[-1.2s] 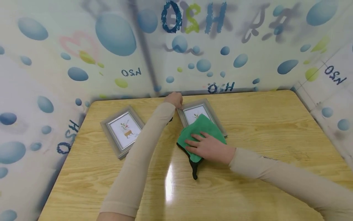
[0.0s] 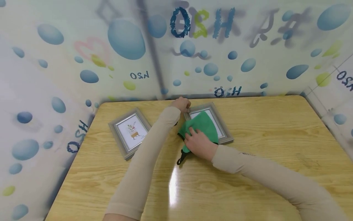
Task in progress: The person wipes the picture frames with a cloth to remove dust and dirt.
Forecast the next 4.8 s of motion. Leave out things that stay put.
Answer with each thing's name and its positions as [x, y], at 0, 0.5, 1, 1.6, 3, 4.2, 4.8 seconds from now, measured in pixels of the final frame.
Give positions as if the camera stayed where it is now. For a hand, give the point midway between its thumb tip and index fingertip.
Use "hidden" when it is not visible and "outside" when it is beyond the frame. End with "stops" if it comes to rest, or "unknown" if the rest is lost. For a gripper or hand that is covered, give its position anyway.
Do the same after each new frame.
green cloth with black trim: [199, 130] [199, 133] [195, 122] [200, 138] [199, 134] [197, 131] [194, 119]
right hand: [186, 143] [188, 147] [184, 135] [190, 148] [193, 145] [187, 141] [181, 128]

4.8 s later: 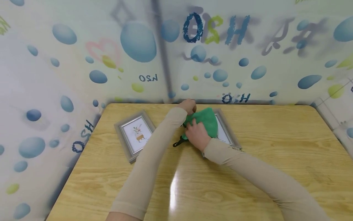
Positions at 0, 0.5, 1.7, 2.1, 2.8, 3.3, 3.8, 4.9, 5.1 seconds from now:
green cloth with black trim: [201, 124] [203, 132] [196, 119] [195, 114] [198, 113] [200, 121] [197, 112] [273, 94] [278, 93]
gray picture frame: [215, 131] [214, 133] [216, 133] [215, 133] [216, 133] [216, 134] [217, 134] [238, 132] [246, 131]
left hand: [191, 112] [192, 117] [205, 155] [205, 154] [205, 154] [204, 155] [203, 155] [226, 152] [234, 150]
right hand: [187, 133] [195, 139] [194, 130] [187, 121] [193, 123] [194, 128] [192, 117] [273, 88] [279, 88]

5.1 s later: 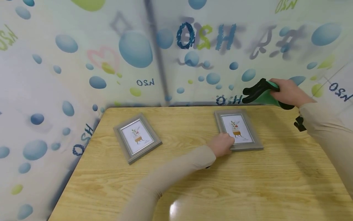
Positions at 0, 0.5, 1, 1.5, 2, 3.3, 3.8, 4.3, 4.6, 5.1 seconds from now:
green cloth with black trim: [265, 94] [276, 91] [272, 96] [256, 99] [246, 102] [213, 109] [214, 108] [213, 107] [209, 107] [196, 104]
gray picture frame: [238, 130] [249, 128] stops
gray picture frame: [137, 137] [137, 137] [137, 137] [137, 137] [138, 136] [150, 134] [166, 134] [183, 135] [191, 138] [193, 138]
left hand: [228, 148] [238, 145] [228, 139] [179, 130] [128, 137] [132, 144] [147, 142] [164, 143] [171, 145] [178, 147]
right hand: [266, 89] [278, 86] [272, 90] [256, 94] [246, 97] [214, 104] [214, 105] [214, 103] [211, 103] [197, 101]

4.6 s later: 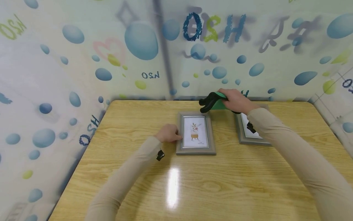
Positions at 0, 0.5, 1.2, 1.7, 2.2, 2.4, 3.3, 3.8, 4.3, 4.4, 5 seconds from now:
green cloth with black trim: [215, 102] [201, 99] [194, 107] [185, 107] [208, 105] [202, 105] [196, 111] [204, 111] [183, 114] [186, 113] [207, 105]
left hand: [175, 139] [181, 141] [182, 152] [181, 152] [181, 152] [181, 152] [182, 152] stops
right hand: [217, 98] [202, 95] [189, 112] [181, 111] [201, 110] [194, 112] [198, 115] [198, 116] [181, 119] [185, 118] [206, 112]

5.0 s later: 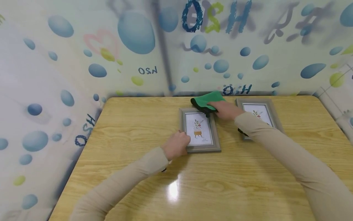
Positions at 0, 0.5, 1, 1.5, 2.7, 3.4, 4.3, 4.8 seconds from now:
green cloth with black trim: [208, 102] [214, 102] [219, 120] [216, 109] [219, 114] [214, 121] [212, 114] [216, 130]
right hand: [207, 108] [210, 107] [216, 123] [211, 110] [208, 118] [211, 132] [210, 123] [218, 142]

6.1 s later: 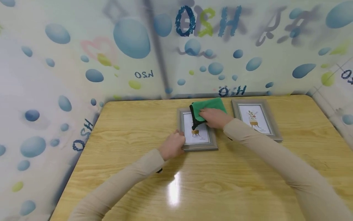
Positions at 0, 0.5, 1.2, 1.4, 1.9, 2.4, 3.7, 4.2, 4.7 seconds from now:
green cloth with black trim: [207, 111] [193, 110] [206, 110] [207, 112] [191, 115] [207, 113] [211, 120] [191, 123] [210, 121]
right hand: [200, 120] [183, 119] [199, 120] [200, 123] [184, 125] [202, 123] [204, 130] [187, 133] [205, 134]

